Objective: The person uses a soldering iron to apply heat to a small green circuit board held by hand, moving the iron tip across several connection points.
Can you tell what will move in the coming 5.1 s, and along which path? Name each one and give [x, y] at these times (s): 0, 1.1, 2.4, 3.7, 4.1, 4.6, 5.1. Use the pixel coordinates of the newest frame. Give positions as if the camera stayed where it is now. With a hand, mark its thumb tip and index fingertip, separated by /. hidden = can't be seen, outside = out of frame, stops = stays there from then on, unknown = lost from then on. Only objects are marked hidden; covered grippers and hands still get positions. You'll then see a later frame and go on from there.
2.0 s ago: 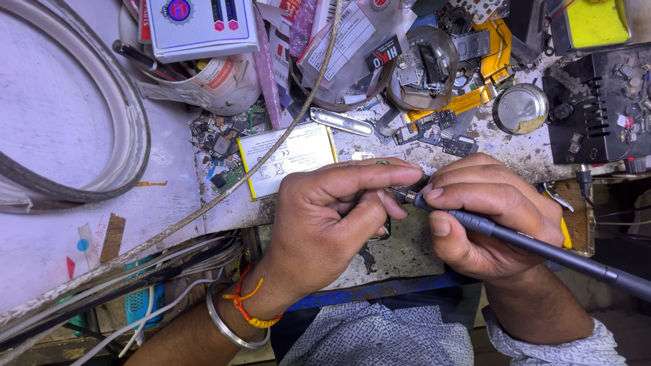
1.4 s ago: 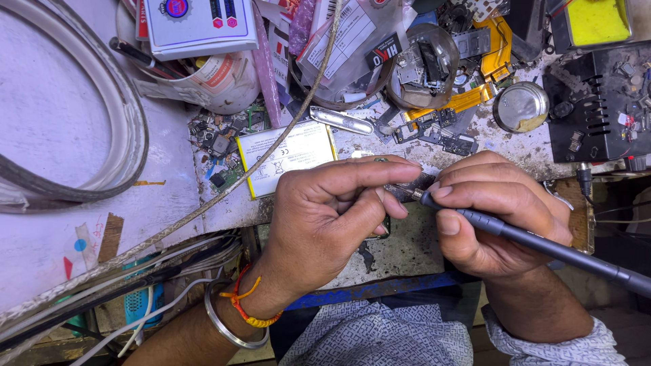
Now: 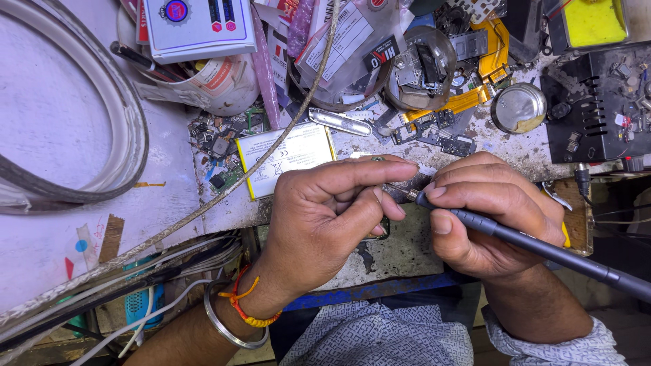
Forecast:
soldering iron: [519, 239] [531, 253] [532, 246] [534, 239] [533, 240] [531, 240] [536, 245]
left hand: [381, 192]/[407, 170] [368, 176]/[402, 154] [375, 176]/[404, 158] stops
right hand: [433, 205]/[446, 187] [463, 226]/[478, 204] [448, 209]/[454, 193] [449, 205]/[456, 192] [449, 206]/[456, 192] [449, 206]/[455, 192] [457, 211]/[465, 193]

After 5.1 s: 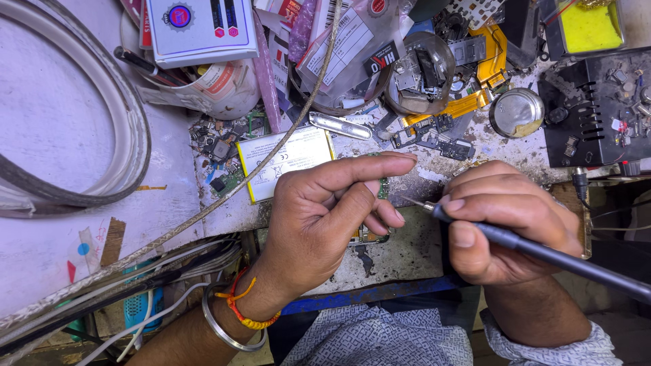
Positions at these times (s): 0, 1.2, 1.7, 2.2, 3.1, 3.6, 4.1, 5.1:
soldering iron: [531, 248] [525, 248] [524, 254] [522, 252] [532, 251] [528, 254] [527, 253] [488, 229]
small green circuit board: [384, 184] [383, 185] [384, 184] [384, 185] [386, 186] [380, 181] [374, 161] [410, 181]
left hand: [375, 183]/[404, 165] [376, 183]/[404, 164] [376, 183]/[405, 165] [376, 183]/[405, 166] [378, 189]/[404, 163] [384, 197]/[400, 156] [373, 188]/[380, 119] [392, 192]/[400, 157]
right hand: [453, 215]/[462, 197] [437, 212]/[446, 197] [439, 220]/[448, 202] [437, 215]/[445, 198] [463, 226]/[476, 204] [476, 229]/[493, 209] [468, 228]/[484, 206] [415, 194]/[467, 186]

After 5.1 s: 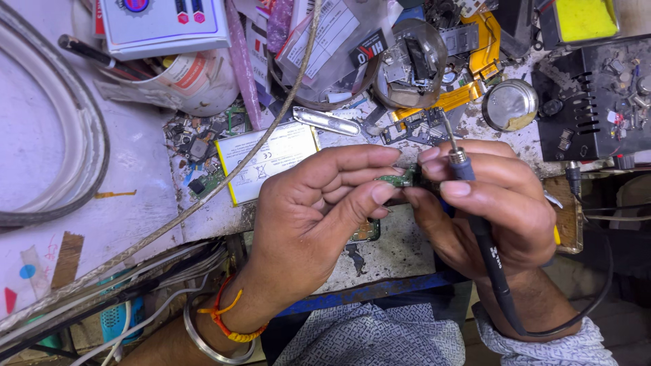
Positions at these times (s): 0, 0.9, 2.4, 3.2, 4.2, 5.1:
small green circuit board: [399, 179] [403, 180] [377, 169] stops
left hand: [380, 192]/[388, 153] [388, 198]/[392, 160] [378, 190]/[375, 133] stops
right hand: [403, 192]/[458, 185] [409, 203]/[469, 189] [417, 211]/[442, 184] [416, 204]/[440, 181] stops

